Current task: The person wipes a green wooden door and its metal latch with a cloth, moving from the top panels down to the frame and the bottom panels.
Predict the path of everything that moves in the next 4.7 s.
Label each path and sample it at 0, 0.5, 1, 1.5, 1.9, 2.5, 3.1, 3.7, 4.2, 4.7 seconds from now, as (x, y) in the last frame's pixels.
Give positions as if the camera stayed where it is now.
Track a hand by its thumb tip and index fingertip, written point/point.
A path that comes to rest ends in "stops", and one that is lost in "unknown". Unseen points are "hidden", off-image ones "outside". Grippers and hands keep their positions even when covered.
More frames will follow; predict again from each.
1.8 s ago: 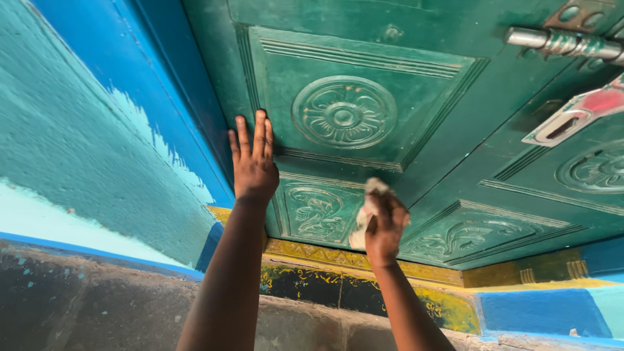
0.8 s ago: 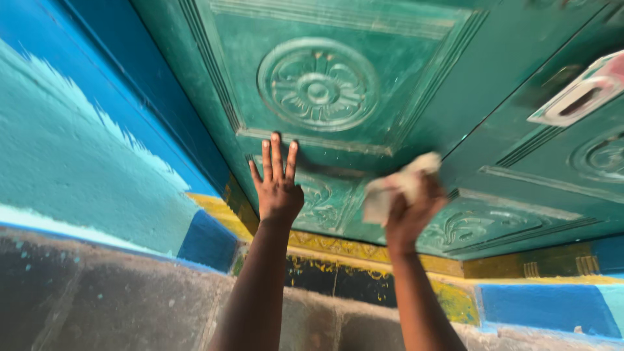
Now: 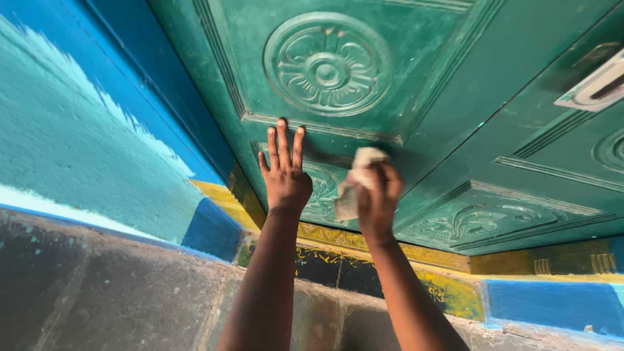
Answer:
cream and pink cloth: (359, 181) (476, 178) (444, 180) (526, 187) (525, 191) (573, 198) (566, 222) outside outside outside
left hand: (293, 174)/(300, 128) (309, 172)/(315, 130) (336, 160)/(358, 123) (435, 162)/(452, 112) (436, 167)/(450, 122) (487, 171)/(519, 126) (510, 165)/(534, 87) (516, 177)/(532, 103) outside outside
right hand: (367, 183)/(378, 164) (489, 181)/(519, 178) (444, 184)/(455, 169) (531, 196)/(565, 171) (551, 191)/(581, 168) (574, 194)/(601, 157) (573, 216)/(594, 191) outside outside outside

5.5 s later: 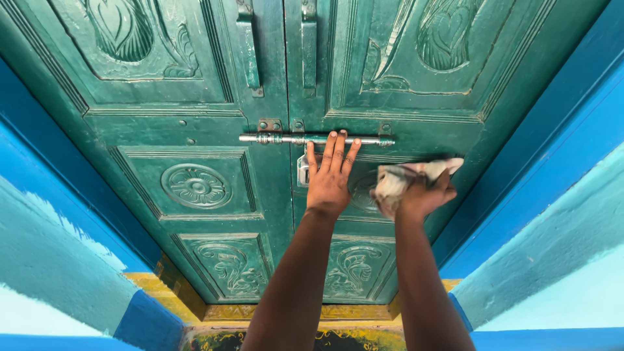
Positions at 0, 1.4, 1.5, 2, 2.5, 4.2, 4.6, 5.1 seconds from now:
cream and pink cloth: (408, 181) (435, 210) (441, 200) (443, 191) (465, 162) outside outside outside
left hand: (344, 181)/(357, 139) (373, 172)/(375, 131) (385, 179)/(400, 140) (415, 181)/(429, 146) (421, 187)/(431, 148) (541, 143)/(539, 61) (546, 143)/(535, 63) (549, 146)/(542, 66)
right hand: (425, 167)/(439, 166) (437, 201)/(443, 179) (444, 203)/(446, 180) (447, 190)/(445, 171) (462, 167)/(472, 141) outside outside outside

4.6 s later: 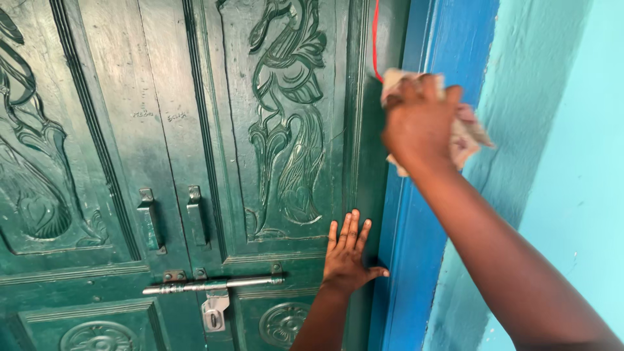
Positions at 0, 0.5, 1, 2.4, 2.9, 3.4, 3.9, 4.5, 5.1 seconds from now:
cream and pink cloth: (439, 122) (403, 204) (475, 41) (429, 129) (409, 160) (421, 167) (413, 175) (412, 164) (373, 242)
left hand: (389, 275)/(365, 219) (391, 277)/(368, 221) (390, 277)/(369, 220) (409, 273)/(376, 220) (408, 274)/(375, 222) (409, 271)/(376, 219) (409, 271)/(375, 220) (409, 270)/(376, 219) (412, 279)/(380, 223)
right hand: (396, 120)/(396, 105) (400, 182)/(382, 164) (469, 6)/(465, 7) (399, 125)/(392, 112) (381, 142)/(385, 136) (395, 160)/(394, 145) (421, 173)/(413, 146) (430, 166)/(425, 134) (385, 212)/(367, 194)

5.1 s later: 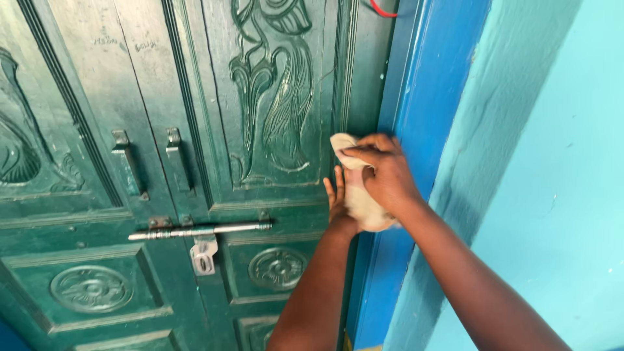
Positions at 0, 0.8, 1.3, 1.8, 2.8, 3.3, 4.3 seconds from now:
cream and pink cloth: (361, 187) (384, 167) (389, 141) (387, 149) (399, 161) (414, 181) (361, 192)
left hand: (397, 223)/(369, 168) (389, 207)/(366, 160) (398, 165)/(383, 126) (382, 182)/(390, 147) (417, 181)/(423, 165) (424, 193)/(437, 177) (364, 209)/(359, 173)
right hand: (375, 157)/(357, 138) (419, 155)/(413, 138) (416, 161)/(430, 144) (419, 162)/(426, 145) (398, 197)/(410, 177) (395, 204)/(416, 181) (412, 198)/(415, 184)

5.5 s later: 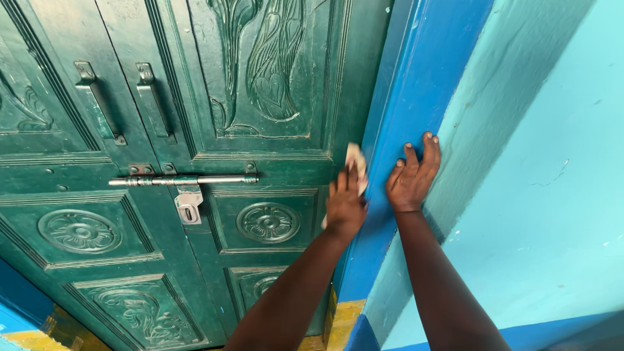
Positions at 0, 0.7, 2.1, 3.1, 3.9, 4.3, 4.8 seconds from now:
cream and pink cloth: (353, 175) (334, 190) (368, 211) (389, 212) (383, 213) (370, 237) (382, 233)
left hand: (363, 204)/(353, 163) (345, 210)/(329, 181) (364, 220)/(370, 194) (364, 167)/(386, 139) (365, 172)/(387, 138) (361, 175)/(386, 142) (362, 182)/(381, 148)
right hand: (404, 158)/(410, 143) (402, 159)/(406, 145) (366, 217)/(379, 192) (385, 220)/(383, 200) (374, 233)/(378, 206) (363, 256)/(367, 228) (378, 250)/(383, 222)

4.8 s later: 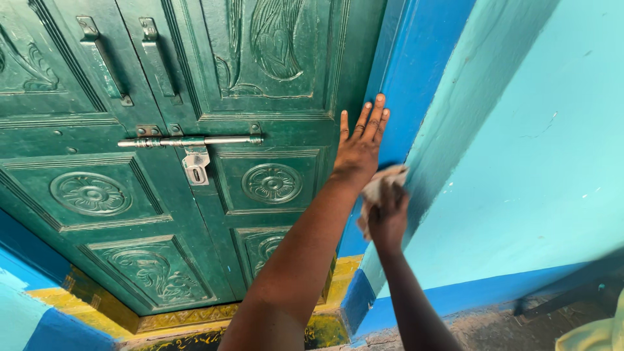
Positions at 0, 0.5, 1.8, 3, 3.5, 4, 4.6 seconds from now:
cream and pink cloth: (381, 193) (377, 207) (359, 199) (337, 170) (333, 216) (304, 162) (310, 176)
left hand: (364, 142)/(385, 107) (349, 148)/(384, 111) (366, 169)/(360, 123) (284, 207)/(285, 166) (284, 211)/(285, 171) stops
right hand: (376, 209)/(383, 182) (375, 220)/(380, 196) (356, 206)/(357, 180) (337, 189)/(336, 170) (331, 231)/(332, 218) (304, 187)/(304, 160) (306, 195)/(313, 163)

